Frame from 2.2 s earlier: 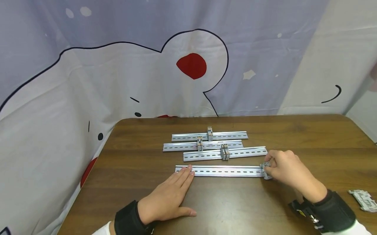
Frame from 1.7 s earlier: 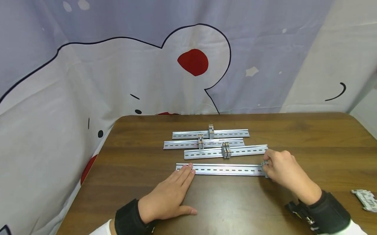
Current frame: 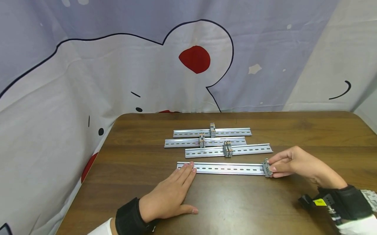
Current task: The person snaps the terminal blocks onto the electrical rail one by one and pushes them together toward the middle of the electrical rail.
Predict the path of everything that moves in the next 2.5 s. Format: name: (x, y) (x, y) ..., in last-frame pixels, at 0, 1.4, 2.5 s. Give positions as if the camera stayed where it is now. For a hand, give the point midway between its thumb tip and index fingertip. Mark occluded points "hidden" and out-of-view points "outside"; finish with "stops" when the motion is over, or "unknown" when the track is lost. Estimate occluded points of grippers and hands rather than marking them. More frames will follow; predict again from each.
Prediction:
grey terminal block: (267, 168) (243, 167) (221, 167)
right hand: (265, 165) (242, 165) (219, 164)

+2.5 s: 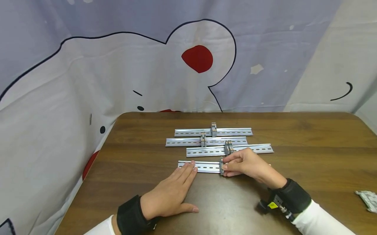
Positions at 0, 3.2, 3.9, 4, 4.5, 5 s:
grey terminal block: (368, 200) (344, 172) (309, 156) (304, 155) (280, 159) (272, 169)
right hand: (220, 164) (338, 167) (306, 158) (300, 157) (278, 157) (267, 163)

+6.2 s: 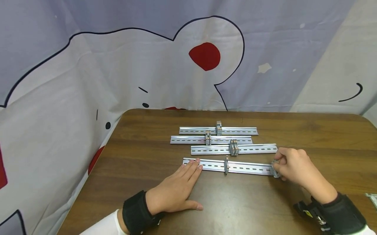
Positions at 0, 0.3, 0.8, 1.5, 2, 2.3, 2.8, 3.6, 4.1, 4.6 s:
grey terminal block: (275, 169) (275, 170) (276, 169) (272, 169) (263, 168) (258, 167) (244, 166) (229, 165) stops
right hand: (270, 161) (270, 161) (275, 163) (271, 164) (261, 163) (257, 162) (243, 161) (228, 161) (227, 161) (231, 163)

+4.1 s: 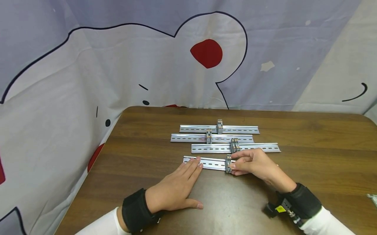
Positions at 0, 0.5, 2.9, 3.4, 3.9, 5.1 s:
grey terminal block: (374, 200) (374, 200) hidden hidden (337, 178) (283, 166)

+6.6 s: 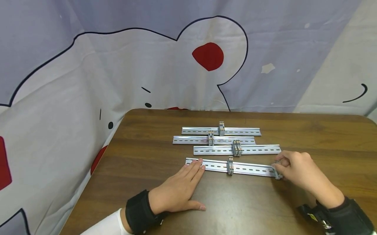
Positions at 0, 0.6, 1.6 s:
grey terminal block: (277, 170) (275, 170) (251, 167)
right hand: (269, 162) (273, 165) (249, 163)

